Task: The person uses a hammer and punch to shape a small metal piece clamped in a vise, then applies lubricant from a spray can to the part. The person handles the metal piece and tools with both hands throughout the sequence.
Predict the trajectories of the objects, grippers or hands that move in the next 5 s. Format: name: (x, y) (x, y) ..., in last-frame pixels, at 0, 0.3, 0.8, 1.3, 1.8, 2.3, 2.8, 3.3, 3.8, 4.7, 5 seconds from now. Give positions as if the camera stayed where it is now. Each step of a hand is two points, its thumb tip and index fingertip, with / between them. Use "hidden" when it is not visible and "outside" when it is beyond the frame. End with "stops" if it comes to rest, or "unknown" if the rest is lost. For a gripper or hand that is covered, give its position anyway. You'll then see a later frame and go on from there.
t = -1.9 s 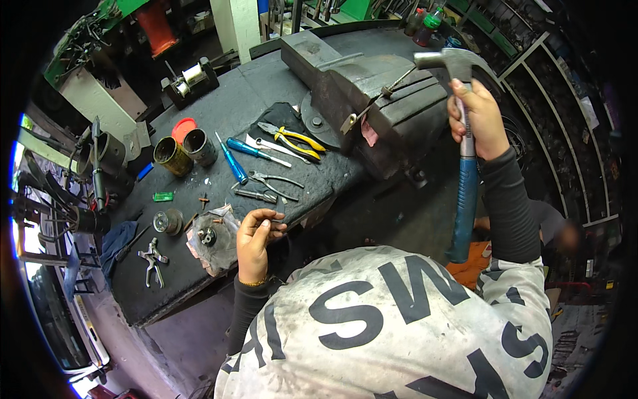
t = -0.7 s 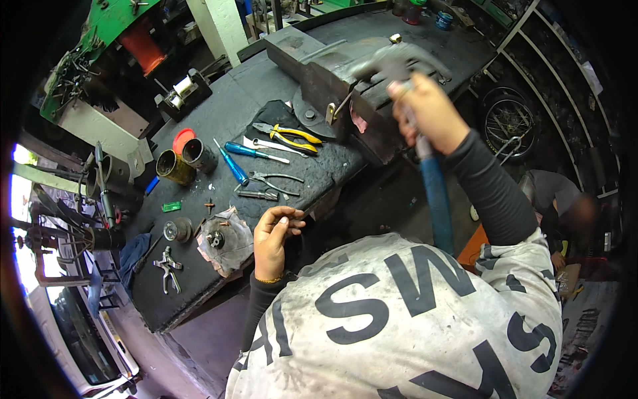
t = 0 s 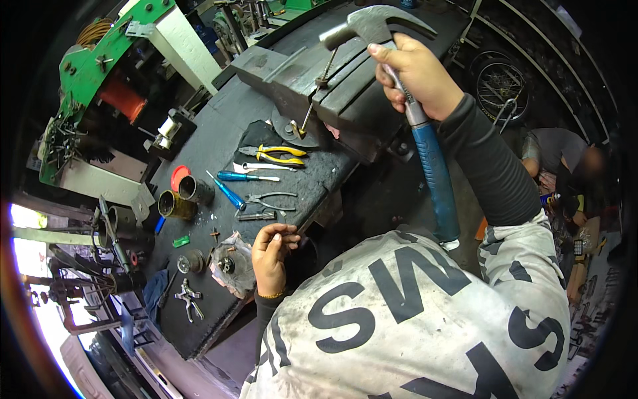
claw hammer with blue grip: (416, 115) (416, 120) (387, 150) (406, 125) (394, 127) (390, 134) (417, 116) (388, 149) (393, 143) (363, 158) (368, 151)
small thin metal punch: (290, 237) (292, 231) (294, 229) (290, 228) (287, 228) (288, 227) (288, 228) (288, 227) (277, 240) stops
left hand: (277, 235)/(283, 226) (277, 227)/(284, 219) (278, 226)/(285, 218) (275, 225)/(283, 216) (272, 229)/(280, 221) (273, 228)/(280, 220) (274, 226)/(281, 217) (272, 226)/(281, 218) (263, 240)/(270, 231) stops
right hand: (357, 60)/(369, 70) (361, 61)/(368, 70) (334, 92)/(349, 93) (356, 71)/(370, 80) (341, 78)/(355, 83) (346, 67)/(361, 73) (361, 57)/(371, 68) (326, 100)/(341, 106) (332, 99)/(336, 97) (316, 115)/(321, 103) (318, 132)/(326, 120)

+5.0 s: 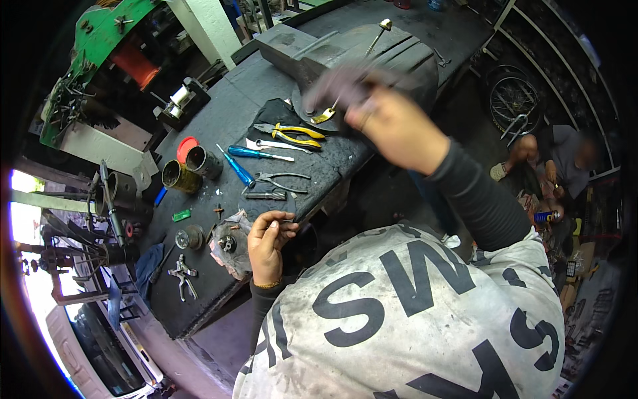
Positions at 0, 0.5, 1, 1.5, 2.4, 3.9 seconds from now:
claw hammer with blue grip: (397, 143) (422, 138) (445, 210) (465, 199) (437, 234) (451, 284)
small thin metal punch: (286, 221) (288, 226) (301, 188) hidden hidden hidden
left hand: (273, 222)/(281, 213) (275, 227)/(282, 217) (284, 186)/(295, 182) (279, 106)/(286, 86) (281, 101)/(303, 103) (251, 118)/(258, 111)
right hand: (349, 116)/(356, 107) (387, 83)/(386, 82) (432, 220)/(424, 206) (460, 201)/(460, 200) (431, 237)/(432, 238) (447, 289)/(448, 295)

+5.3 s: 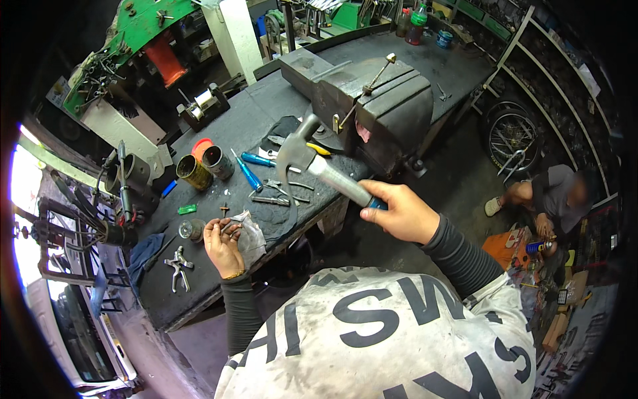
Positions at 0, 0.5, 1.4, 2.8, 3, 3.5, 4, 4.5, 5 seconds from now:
claw hammer with blue grip: (361, 197) (364, 215) (432, 152) (412, 154) (389, 182) (378, 198) (368, 220) (390, 205) (396, 203)
small thin metal punch: (231, 226) (231, 227) (236, 205) (243, 202) (245, 200) (244, 201) (244, 199) (247, 198) (248, 196)
left hand: (213, 225)/(216, 220) (213, 228)/(216, 223) (238, 200)/(241, 195) (234, 199)/(238, 194) (235, 199)/(239, 194) (233, 199)/(238, 194) (232, 199)/(236, 194) (232, 197)/(237, 192) (236, 192)/(241, 188)
right hand: (364, 221)/(357, 199) (370, 236)/(361, 217) (429, 146)/(421, 154) (400, 167)/(405, 162) (387, 197)/(394, 180) (380, 208)/(386, 194) (373, 229)/(376, 218) (392, 214)/(398, 204) (405, 204)/(403, 199)

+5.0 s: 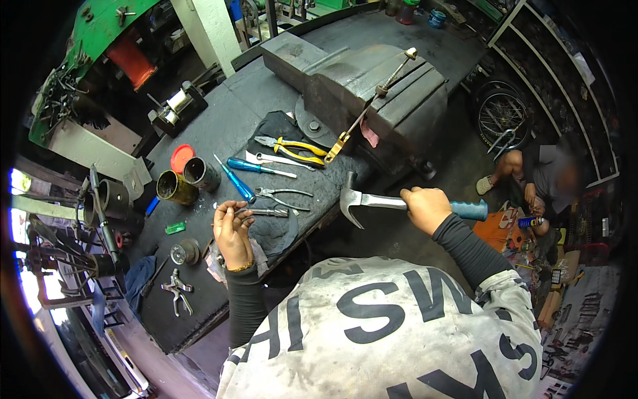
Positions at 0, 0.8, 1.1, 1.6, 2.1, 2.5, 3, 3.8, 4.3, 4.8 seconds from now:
claw hammer with blue grip: (403, 203) (389, 211) (376, 214) (386, 189) (392, 190) (456, 167) (416, 189) (393, 209) (374, 221) (390, 181)
small thin metal punch: (241, 210) (238, 207) (239, 208) (235, 213) (229, 222) (237, 209) stops
left hand: (228, 208)/(232, 202) (220, 209)/(224, 201) (221, 209)/(226, 202) (217, 215)/(221, 208) (212, 223)/(216, 216) (221, 210)/(227, 203) (224, 212)/(228, 206) (218, 217)/(223, 209) stops
right hand: (412, 205)/(411, 199) (399, 215)/(393, 207) (388, 222)/(381, 214) (387, 218)/(384, 207) (391, 227)/(389, 210) (442, 178)/(435, 167) (408, 206)/(406, 196) (396, 218)/(394, 201) (384, 225)/(379, 216) (403, 187)/(392, 175)

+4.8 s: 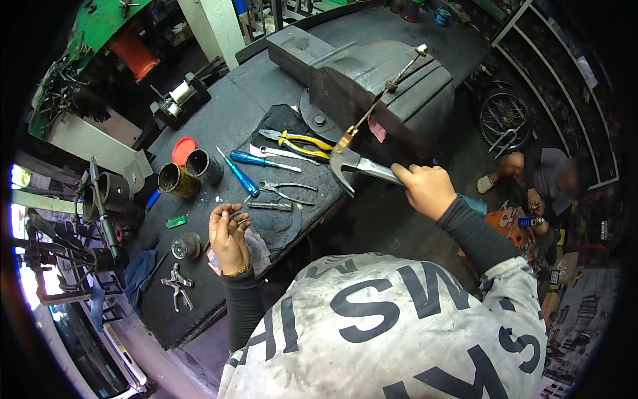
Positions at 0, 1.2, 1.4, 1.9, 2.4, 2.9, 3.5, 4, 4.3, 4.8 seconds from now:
claw hammer with blue grip: (397, 178) (390, 188) (377, 232) (296, 160) (302, 169) stops
small thin metal punch: (239, 207) (236, 209) (232, 213) (224, 204) hidden hidden hidden hidden hidden hidden
left hand: (221, 213)/(227, 205) (218, 209)/(224, 201) (217, 212)/(222, 205) (208, 204)/(212, 195) (338, 111)/(337, 102) (345, 110)/(342, 131) (331, 148)/(336, 138) (336, 107)/(342, 130) (322, 126)/(323, 138) (321, 128)/(324, 135)
right hand: (410, 184)/(399, 172) (386, 212)/(371, 188) (381, 246)/(362, 223) (301, 167)/(295, 148) (364, 221)/(362, 220) (393, 242)/(391, 240) (379, 237)/(379, 232) (381, 239)/(380, 235) (380, 244)/(380, 239) (378, 244)/(378, 239)

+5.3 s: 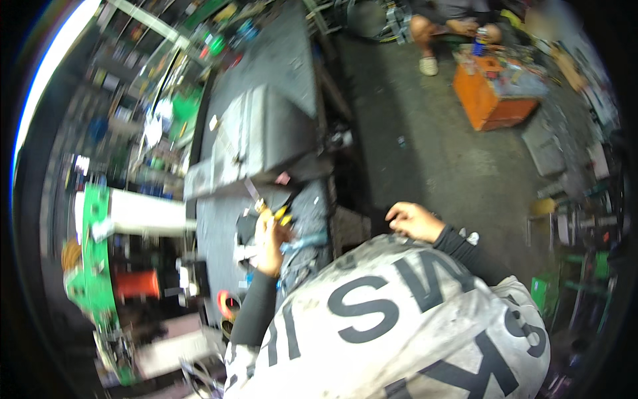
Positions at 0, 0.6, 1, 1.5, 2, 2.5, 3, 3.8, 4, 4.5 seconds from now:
metal vise handle: (341, 139) (341, 139) (341, 139) (352, 161) (354, 164) (349, 161) (350, 180) (340, 183) (345, 181) (348, 174)
left hand: (268, 219)/(275, 215) (244, 205)/(258, 218) (270, 227)/(286, 226) (267, 209)/(264, 209) (269, 222)/(271, 229) (261, 220)/(261, 217) (248, 271)/(247, 266) (279, 201)/(276, 200) stops
right hand: (391, 224)/(388, 222) (378, 222)/(375, 219) (385, 206)/(382, 203) (359, 180)/(352, 176) (359, 181)/(356, 176) (357, 190)/(358, 189) (361, 206)/(352, 199) (343, 179)/(344, 177) (346, 179)/(353, 174) (349, 175)/(355, 168)

